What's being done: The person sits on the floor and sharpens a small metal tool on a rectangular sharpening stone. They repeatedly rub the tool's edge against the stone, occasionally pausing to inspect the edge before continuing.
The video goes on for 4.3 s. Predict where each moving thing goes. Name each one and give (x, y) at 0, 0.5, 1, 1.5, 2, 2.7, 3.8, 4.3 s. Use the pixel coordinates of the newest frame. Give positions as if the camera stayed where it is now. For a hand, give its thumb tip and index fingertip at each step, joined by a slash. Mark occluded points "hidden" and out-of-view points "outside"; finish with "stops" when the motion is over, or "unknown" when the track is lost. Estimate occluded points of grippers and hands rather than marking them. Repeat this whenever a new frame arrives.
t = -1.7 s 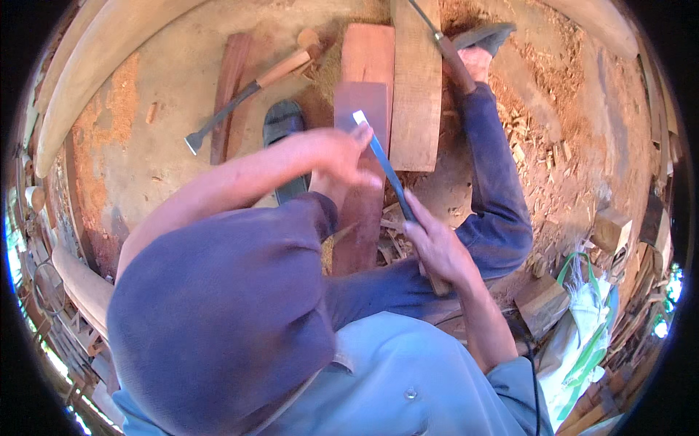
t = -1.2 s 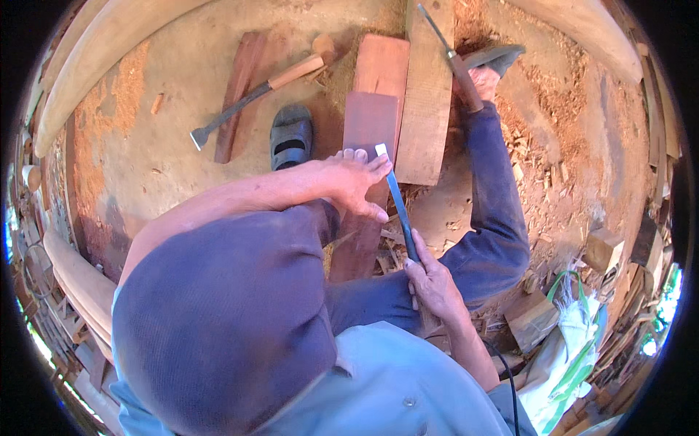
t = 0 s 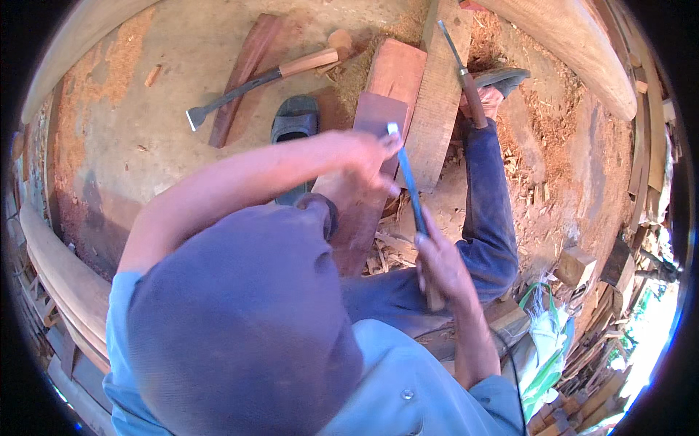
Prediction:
narrow steel chisel with wooden handle: (418, 218) (415, 242) (413, 242) (410, 220) (418, 201) (403, 247) (419, 199) (417, 215)
left hand: (390, 194)/(395, 135) (383, 220)/(394, 161) (379, 219)/(393, 158) (381, 199)/(388, 141) (392, 172)/(395, 113) (373, 220)/(385, 160) (402, 177)/(400, 118) (393, 190)/(394, 136)
right hand: (419, 242)/(423, 212) (416, 264)/(422, 234) (414, 262)/(421, 233) (410, 242)/(414, 213) (418, 220)/(421, 193) (403, 276)/(408, 246) (415, 222)/(421, 195) (417, 236)/(420, 207)

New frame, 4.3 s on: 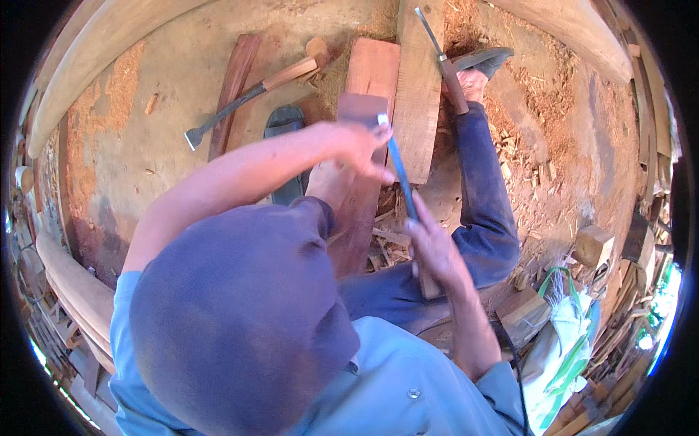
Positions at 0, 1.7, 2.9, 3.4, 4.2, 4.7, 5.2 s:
narrow steel chisel with wooden handle: (411, 207) (405, 204) (411, 192) (408, 202) (421, 172) (444, 98) (455, 127)
left hand: (384, 185)/(382, 132) (383, 183)/(380, 131) (386, 174)/(382, 123) (388, 182)/(382, 132) (417, 100)/(429, 104) (459, 118)/(447, 116) (459, 145)/(459, 138)
right hand: (411, 227)/(414, 198) (404, 227)/(411, 198) (407, 218)/(413, 189) (407, 226)/(414, 196) (440, 219)/(412, 180) (595, 118)/(588, 98) (396, 357)/(412, 346)

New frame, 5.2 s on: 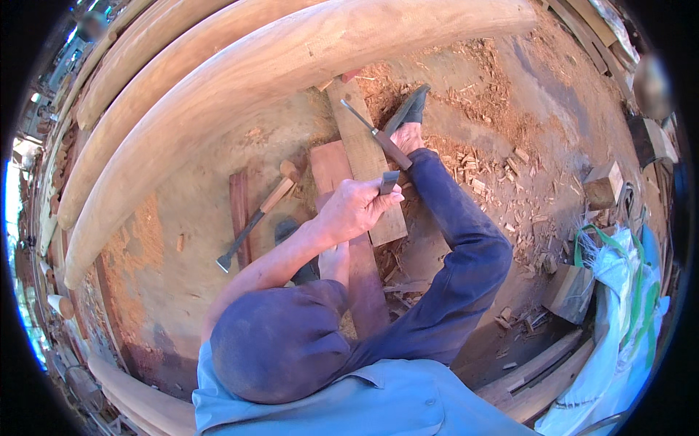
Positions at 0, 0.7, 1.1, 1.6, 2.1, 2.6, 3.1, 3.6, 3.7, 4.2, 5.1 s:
narrow steel chisel with wooden handle: (388, 186) (383, 196) (373, 203) (380, 212) (386, 214) (388, 216) (391, 218) (392, 230) stops
left hand: (396, 197)/(396, 191) (393, 192)/(394, 186) (360, 186)/(367, 177) (355, 187)/(361, 169) (358, 192)/(363, 169) (360, 198)/(367, 177) (358, 200)/(368, 180) (378, 212)/(384, 197) (379, 213)/(386, 197) (380, 220)/(388, 203) (360, 202)/(370, 197)
right hand: (458, 389)/(470, 373) (383, 237)/(394, 195) (376, 221)/(378, 202) (383, 228)/(385, 211) (387, 228)/(389, 212) (390, 229)/(392, 214) (395, 231)/(398, 218) (391, 249)/(393, 232) (391, 251)/(391, 234) (389, 252)/(383, 240) (396, 249)/(396, 231)

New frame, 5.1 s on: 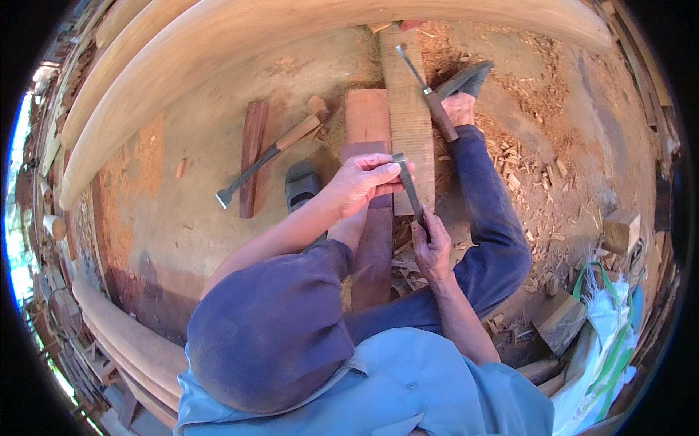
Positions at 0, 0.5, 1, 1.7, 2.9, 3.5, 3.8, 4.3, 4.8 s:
narrow steel chisel with wooden handle: (417, 209) (409, 209) (390, 191) (422, 240) (432, 224) (430, 247) (435, 225) (437, 242) (430, 257)
left hand: (395, 165)/(407, 162) (382, 165)/(388, 163) (370, 146)/(366, 151) (377, 213)/(388, 187) (376, 207)/(388, 171) (383, 226)/(388, 183) (383, 211)/(386, 167) (385, 226)/(392, 180) (388, 237)/(392, 186)
right hand: (416, 225)/(422, 206) (409, 222)/(414, 206) (395, 198)/(392, 182) (410, 225)/(405, 200) (404, 195)/(395, 174) (402, 211)/(395, 189) (402, 188)/(395, 170) (405, 207)/(399, 186) (404, 215)/(399, 195)

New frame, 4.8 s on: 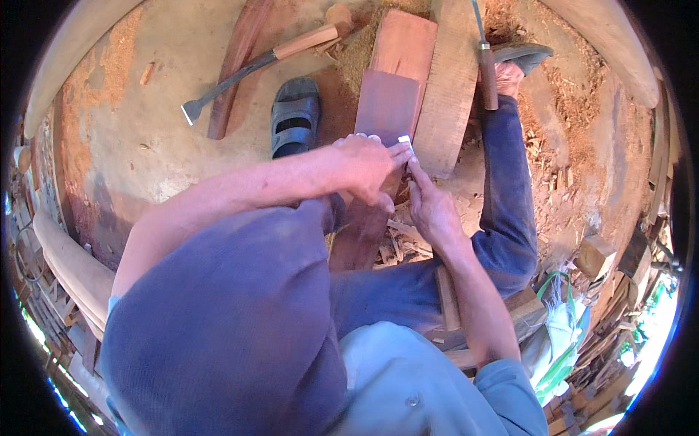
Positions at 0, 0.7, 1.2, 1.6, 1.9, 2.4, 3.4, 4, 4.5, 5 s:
narrow steel chisel with wooden handle: (433, 229) (449, 193) (446, 203) (444, 195) (433, 207) (439, 192) (439, 191) (426, 216) (460, 200) (413, 214)
left hand: (390, 193)/(408, 134) (404, 163)/(411, 105) (401, 170)/(409, 113) (404, 161)/(416, 103) (398, 176)/(408, 118) (402, 157)/(409, 100) (399, 160)/(410, 97) (380, 186)/(396, 125) (369, 192)/(391, 147) (377, 197)/(398, 157)
right hand: (416, 173)/(415, 148) (422, 135)/(421, 108) (421, 146)/(419, 121) (418, 136)/(418, 110) (414, 152)/(414, 125) (414, 136)/(416, 108) (413, 131)/(415, 104) (402, 167)/(408, 132) (457, 160)/(444, 159) (406, 188)/(397, 201)

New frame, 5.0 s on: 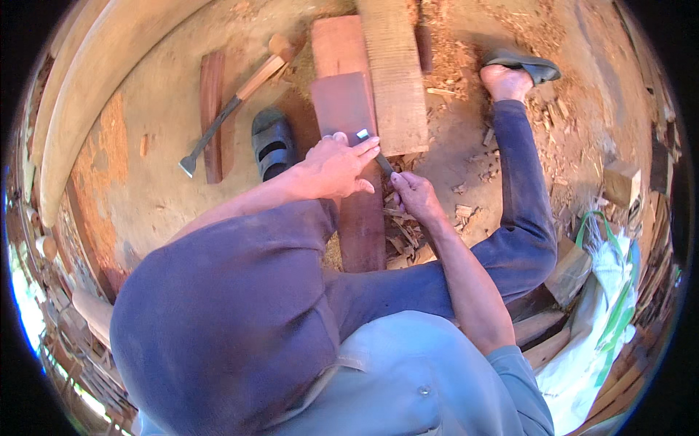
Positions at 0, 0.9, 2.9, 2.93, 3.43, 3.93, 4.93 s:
narrow steel chisel with wooden handle: (408, 196) (407, 190) (405, 180) (404, 178) (406, 184) (409, 197) (409, 173)
left hand: (367, 191)/(374, 148) (371, 180)/(368, 123) (367, 180)/(365, 119) (367, 172)/(363, 111) (367, 183)/(364, 124) (370, 196)/(369, 136) (377, 205)/(392, 169)
right hand: (395, 174)/(392, 190) (391, 162)/(395, 194) (389, 157)/(397, 194) (387, 153)/(395, 190) (389, 157)/(398, 191) (393, 172)/(402, 208) (403, 164)/(398, 176)

